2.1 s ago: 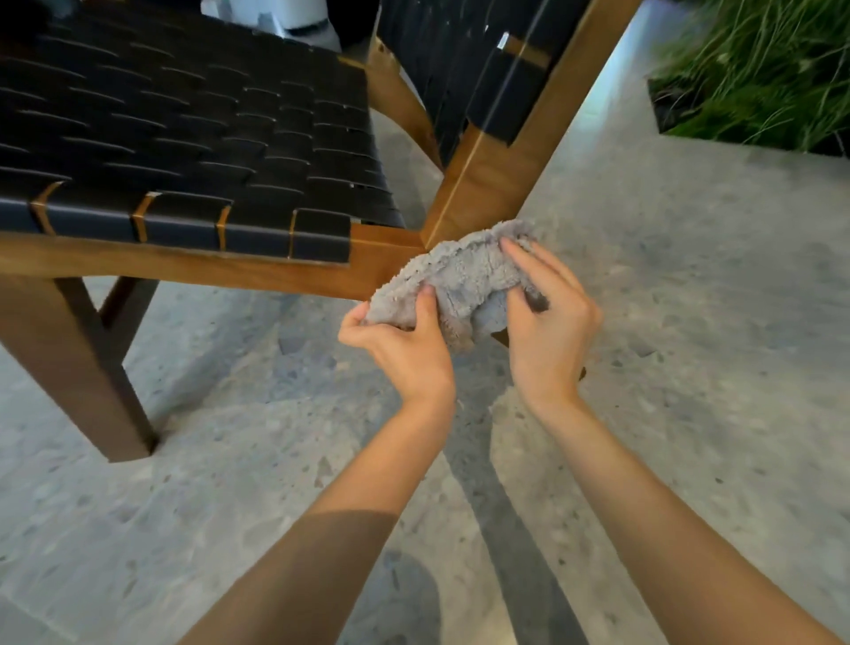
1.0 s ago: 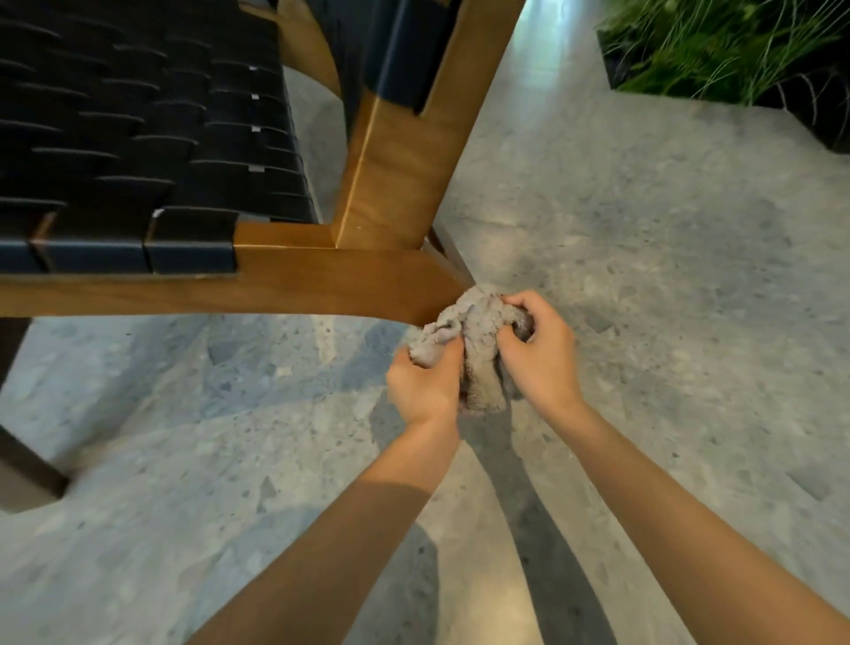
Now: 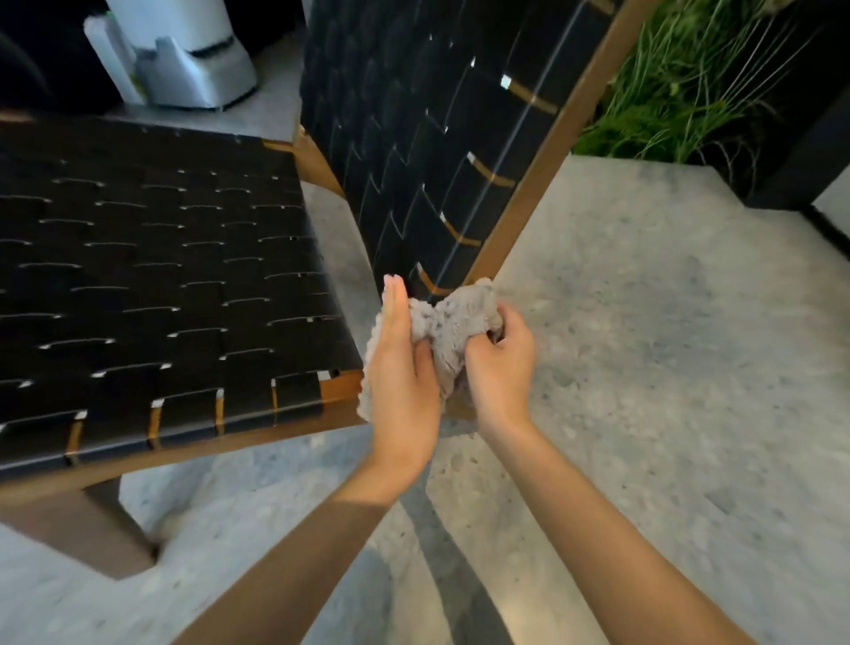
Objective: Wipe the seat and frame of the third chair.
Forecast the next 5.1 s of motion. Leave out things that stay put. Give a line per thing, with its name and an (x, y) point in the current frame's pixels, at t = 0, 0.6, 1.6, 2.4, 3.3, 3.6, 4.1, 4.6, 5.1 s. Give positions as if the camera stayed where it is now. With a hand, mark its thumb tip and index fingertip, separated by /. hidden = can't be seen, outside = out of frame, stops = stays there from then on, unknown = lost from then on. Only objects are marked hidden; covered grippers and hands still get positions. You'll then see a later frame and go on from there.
gray textured cleaning cloth: (449, 330) outside hidden outside outside outside outside outside outside
left hand: (425, 334)/(394, 268) outside unknown
right hand: (470, 321)/(466, 300) outside unknown

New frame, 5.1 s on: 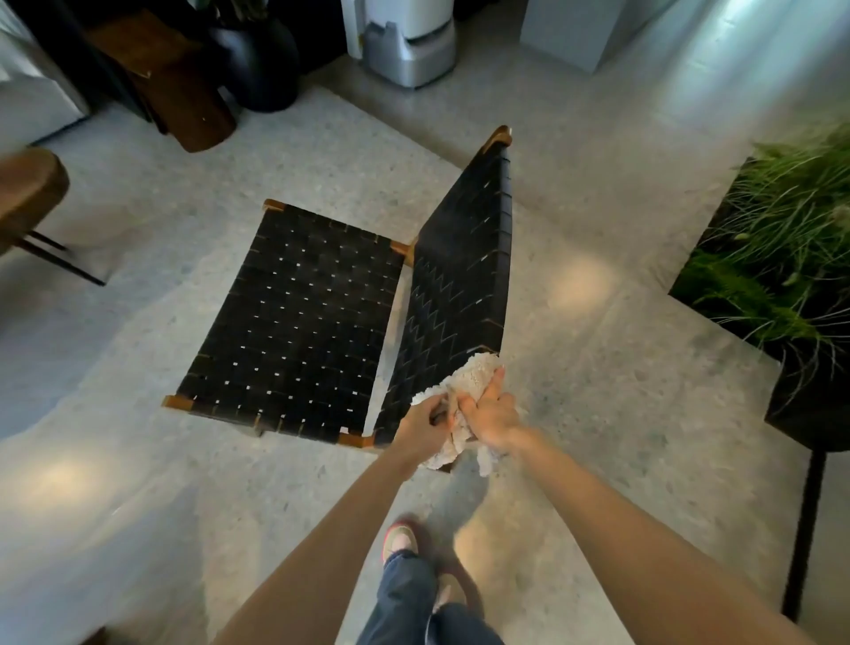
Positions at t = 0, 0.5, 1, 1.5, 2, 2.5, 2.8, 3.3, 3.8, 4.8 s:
gray textured cleaning cloth: (460, 392) (430, 433) (171, 469) outside outside (40, 165) (62, 191) (94, 221) (187, 281) (237, 318)
left hand: (448, 417)/(450, 394) (420, 482)/(414, 448) (146, 521)/(142, 483) outside outside (23, 147)/(48, 143) (57, 166)/(86, 166) (99, 192)/(94, 188) (214, 249)/(214, 247) (252, 282)/(261, 279)
right hand: (459, 389)/(500, 364) (429, 461)/(454, 395) (173, 497)/(205, 442) outside outside/(2, 201) (26, 167)/(76, 174) (59, 206)/(79, 216) (77, 265)/(83, 272) (176, 308)/(183, 305) (239, 331)/(238, 341)

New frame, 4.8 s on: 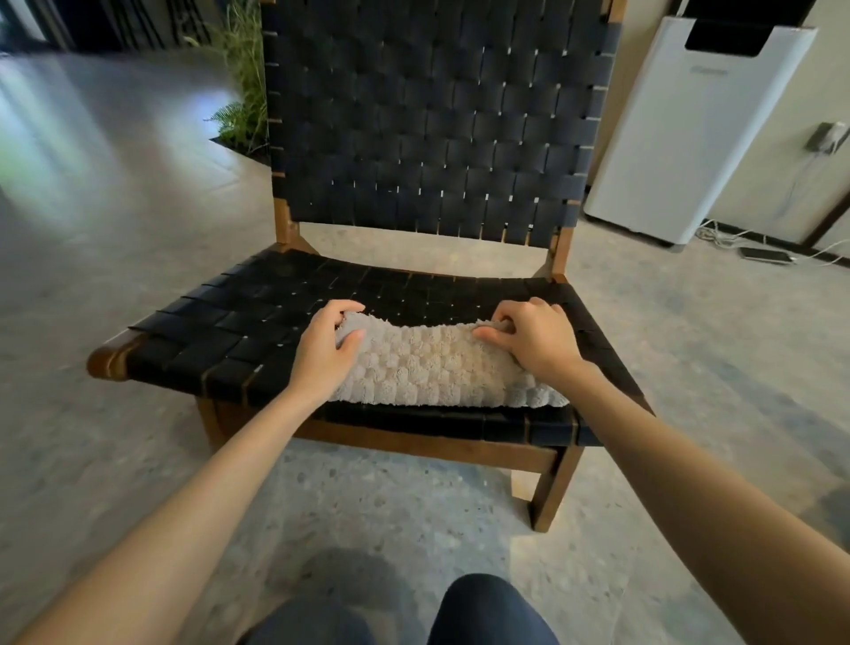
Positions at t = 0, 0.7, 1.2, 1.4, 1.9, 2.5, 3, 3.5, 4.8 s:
gray textured cleaning cloth: (432, 363) (443, 363) (466, 360) (487, 382) (634, 481) (617, 528) (573, 496) (574, 449) (564, 455)
left hand: (359, 329)/(360, 304) (416, 393)/(428, 362) (431, 359)/(436, 365) (480, 392)/(500, 357) (531, 433)/(545, 407) (553, 515)/(575, 491) (559, 482)/(561, 451) (546, 419)/(554, 405) (565, 472)/(561, 439)
right hand: (474, 325)/(493, 329) (496, 396)/(484, 360) (506, 356)/(500, 380) (507, 371)/(508, 358) (680, 455)/(689, 444) (626, 501)/(639, 498) (590, 477)/(596, 486) (627, 429)/(617, 423) (579, 472)/(567, 461)

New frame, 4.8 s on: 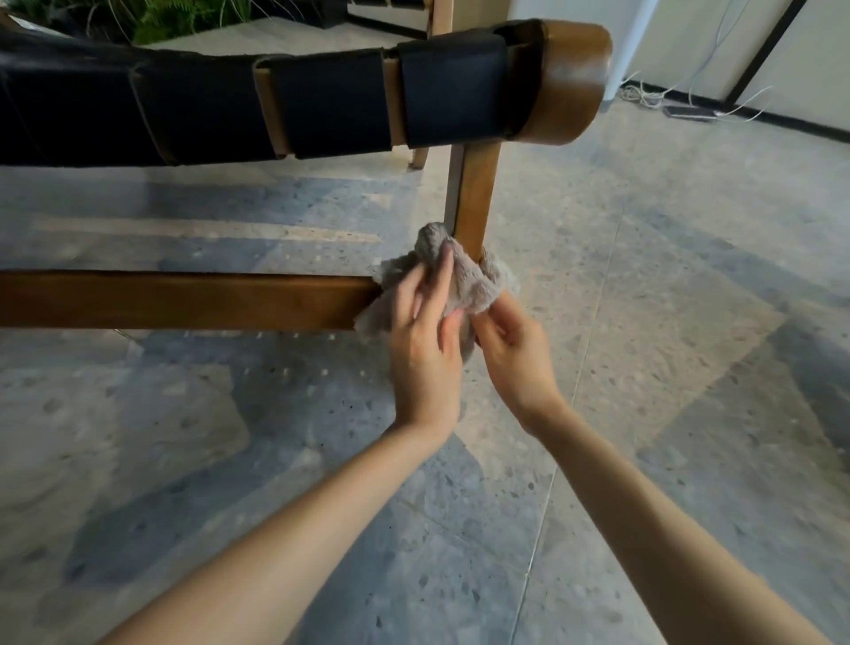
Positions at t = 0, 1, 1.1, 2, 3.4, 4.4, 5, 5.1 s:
gray textured cleaning cloth: (449, 283) (443, 403) (439, 383) (345, 328) (314, 296) (97, 291) outside outside
left hand: (452, 309)/(438, 247) (428, 407)/(418, 388) (425, 393)/(414, 381) (319, 308)/(300, 253) (311, 332)/(291, 253) (88, 336)/(41, 255) outside outside
right hand: (476, 310)/(458, 298) (451, 398)/(456, 362) (456, 382)/(457, 356) (363, 304)/(359, 243) (354, 345)/(346, 259) (139, 332)/(118, 253) outside outside

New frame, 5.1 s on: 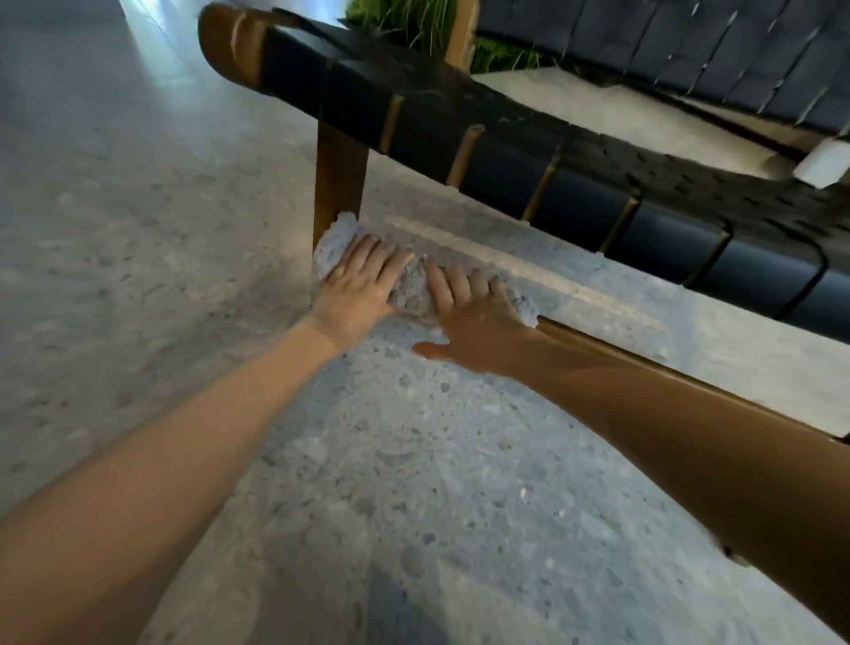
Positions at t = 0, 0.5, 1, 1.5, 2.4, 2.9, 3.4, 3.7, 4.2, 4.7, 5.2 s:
gray textured cleaning cloth: (417, 282) (426, 305) (334, 272) (339, 160) (334, 295) (328, 330) (333, 335) (310, 347) (256, 362) hidden hidden
left hand: (399, 301)/(404, 240) (391, 273)/(409, 247) (289, 258)/(292, 231) (315, 159)/(289, 120) (301, 308)/(310, 286) (305, 337)/(307, 314) (305, 348)/(302, 317) (290, 354)/(287, 333) (229, 349)/(236, 346) unknown
right hand: (412, 342)/(431, 254) (450, 296)/(438, 280) (375, 264)/(363, 248) (357, 180)/(362, 158) (324, 317)/(333, 302) (338, 346)/(340, 316) (328, 352)/(334, 326) (326, 357)/(326, 348) (291, 355)/(294, 335) unknown

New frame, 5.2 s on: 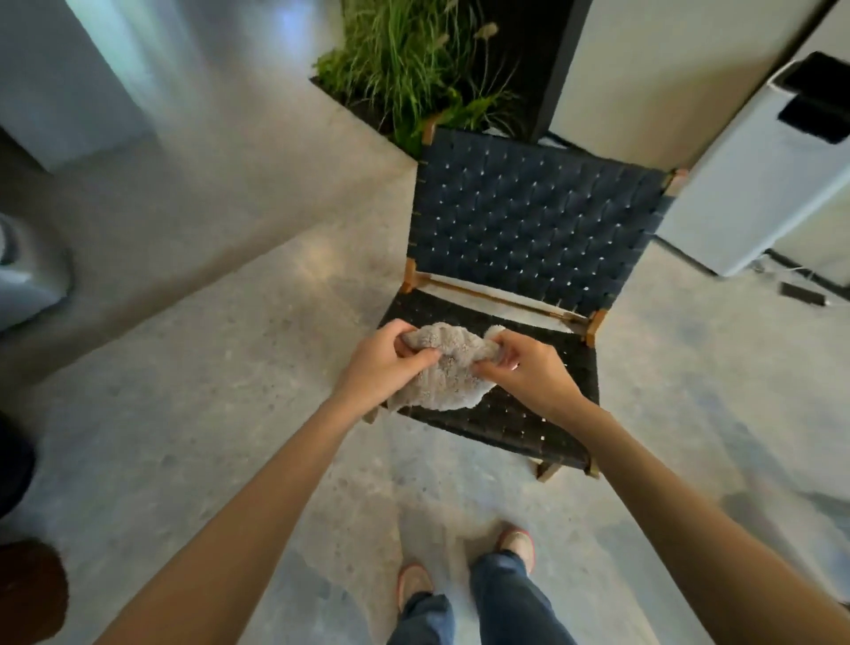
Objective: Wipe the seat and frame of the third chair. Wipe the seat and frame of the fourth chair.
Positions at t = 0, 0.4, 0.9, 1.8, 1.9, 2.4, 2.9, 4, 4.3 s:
gray textured cleaning cloth: (448, 364) (674, 369) outside outside outside outside outside outside outside
left hand: (443, 349)/(428, 337) (678, 352)/(656, 329) outside outside outside outside outside outside outside
right hand: (467, 362)/(478, 353) (707, 378)/(729, 380) outside outside outside outside outside outside outside

